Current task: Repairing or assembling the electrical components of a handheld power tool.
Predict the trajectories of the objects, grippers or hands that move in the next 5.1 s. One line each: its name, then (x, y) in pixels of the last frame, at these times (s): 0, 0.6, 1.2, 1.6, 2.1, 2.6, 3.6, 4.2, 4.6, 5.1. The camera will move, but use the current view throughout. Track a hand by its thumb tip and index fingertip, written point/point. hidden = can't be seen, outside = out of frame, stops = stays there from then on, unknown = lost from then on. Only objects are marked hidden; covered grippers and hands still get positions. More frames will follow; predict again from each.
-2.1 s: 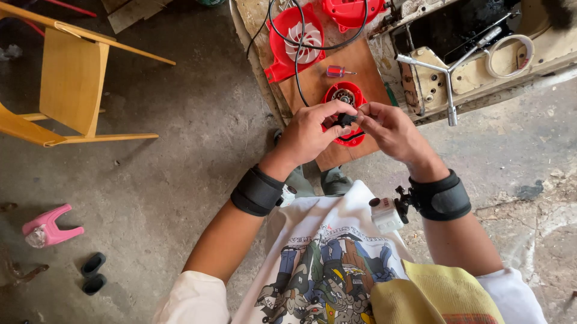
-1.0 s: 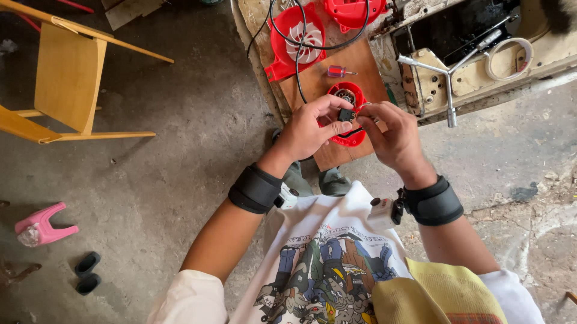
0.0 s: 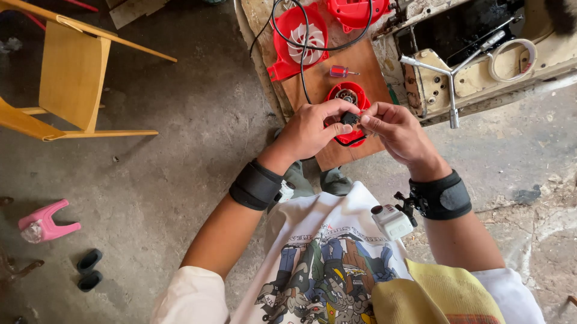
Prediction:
small black switch: (349, 118) (348, 118) (349, 120) (349, 122) (340, 137) (338, 140) (341, 136) (340, 130) (334, 110) (345, 115)
black wire lead: (362, 117) (361, 119) (361, 120) (360, 121) (354, 125) (352, 127) (362, 136) (364, 128) (362, 129) (359, 118)
left hand: (350, 127)/(355, 111) (353, 126)/(354, 110) (354, 130)/(354, 115) (353, 132)/(353, 118) (348, 124)/(350, 122) (345, 122)/(348, 123) (359, 144)/(361, 138) (356, 133)/(357, 126) (333, 117)/(339, 102) (343, 124)/(349, 109)
right hand: (366, 118)/(362, 121) (365, 121)/(364, 117) (362, 122)/(362, 126) (363, 125)/(362, 130) (356, 127)/(355, 128) (353, 130)/(354, 127) (360, 121)/(360, 115) (369, 117)/(363, 117) (364, 120)/(359, 118) (361, 122)/(364, 117)

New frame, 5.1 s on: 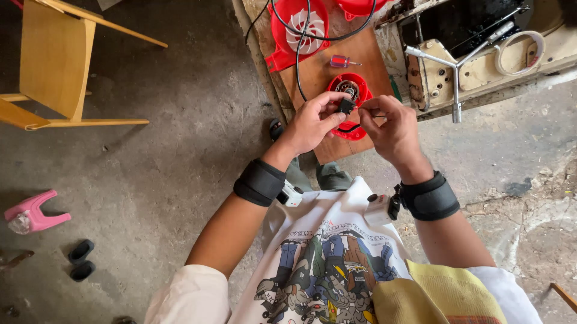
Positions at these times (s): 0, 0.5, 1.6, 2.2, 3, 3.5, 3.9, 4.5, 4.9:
left hand: (343, 116)/(349, 100) (344, 115)/(347, 100) (348, 118)/(347, 104) (346, 118)/(346, 101) (347, 119)/(347, 105) (346, 120)/(349, 107) (347, 120)/(349, 106) (344, 121)/(348, 107) (344, 120)/(347, 114)

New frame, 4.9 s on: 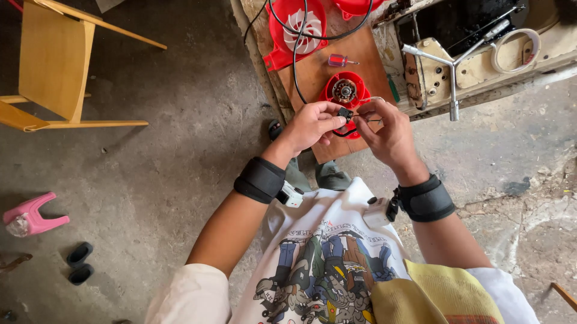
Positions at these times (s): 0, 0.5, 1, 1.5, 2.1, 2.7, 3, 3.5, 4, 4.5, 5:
small black switch: (344, 114) (343, 115) (345, 118) (336, 117) (342, 122) (349, 124) (350, 125) (353, 126) (352, 127) (354, 126) (341, 115)
stubby red-handled screwdriver: (340, 60) (340, 60) (340, 60) (324, 50) (312, 31) (348, 119) (352, 123) (352, 124) (346, 120) (352, 116) (393, 130)
black wire lead: (359, 116) (363, 123) (365, 125) (354, 125) (358, 129) (363, 133) (363, 134) (362, 136) (360, 139) stops
left hand: (343, 120)/(346, 114) (342, 120)/(347, 114) (342, 123)/(346, 116) (336, 125)/(341, 117) (342, 131)/(345, 121) (347, 133)/(349, 128) (349, 133)/(350, 128) (351, 134)/(354, 129) (350, 134)/(354, 127) (350, 133)/(355, 123) (341, 125)/(343, 111)
right hand: (356, 120)/(361, 112) (366, 124)/(372, 107) (391, 81)/(392, 78) (342, 56)/(338, 42) (330, 49)/(319, 25) (363, 126)/(359, 115) (364, 131)/(359, 120) (359, 133)/(360, 121) (348, 124)/(354, 112) (357, 125)/(370, 113) (411, 117)/(403, 118)

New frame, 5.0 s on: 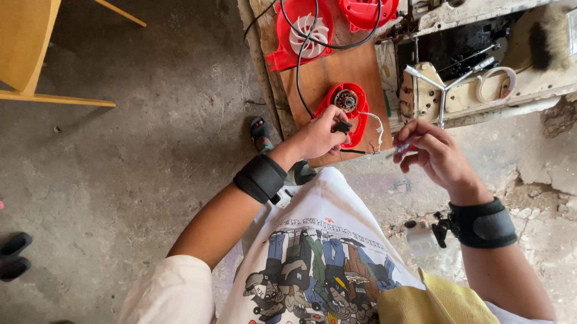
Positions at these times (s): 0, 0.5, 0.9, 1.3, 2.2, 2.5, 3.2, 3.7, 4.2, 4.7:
small black switch: (342, 127) (347, 126) (352, 145) (350, 141) (346, 132) (347, 131) (349, 128) (347, 131) (347, 129) (343, 128)
stubby red-handled screwdriver: (403, 148) (386, 169) (387, 172) (386, 172) hidden hidden (388, 150) (385, 155) stops
black wire lead: (355, 151) (359, 150) (361, 149) (363, 147) (362, 137) (364, 136) (364, 134) stops
left hand: (342, 136)/(344, 123) (359, 139)/(365, 127) (363, 157)/(370, 141) (365, 149)/(360, 140) (362, 135)/(356, 135) (363, 131)/(358, 133) (363, 132)/(359, 131) (364, 128)/(366, 121) (361, 132)/(359, 130) (362, 128)/(362, 121)
right hand: (411, 137)/(403, 137) (367, 153)/(368, 149) (367, 155)/(363, 151) (369, 151)/(367, 150) (370, 143)/(369, 140) (370, 139)/(370, 135) (367, 140)/(368, 138) (370, 135)/(370, 134) (367, 141)/(366, 138) (371, 140)/(372, 136)

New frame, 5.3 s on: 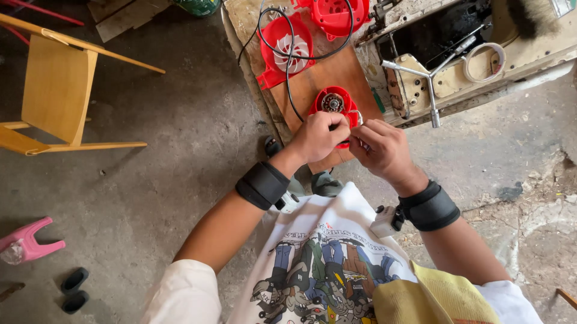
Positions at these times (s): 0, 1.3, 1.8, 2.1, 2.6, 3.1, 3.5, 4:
left hand: (347, 127)/(344, 133) (336, 141)/(339, 123) (337, 143)/(340, 124) (340, 142)/(342, 125) stops
right hand: (352, 139)/(353, 136) (353, 137)/(355, 134) (352, 138)/(355, 135) (352, 137)/(354, 135) (355, 137)/(356, 135) (353, 139)/(355, 133) (358, 139)/(357, 135) (370, 132)/(372, 123)

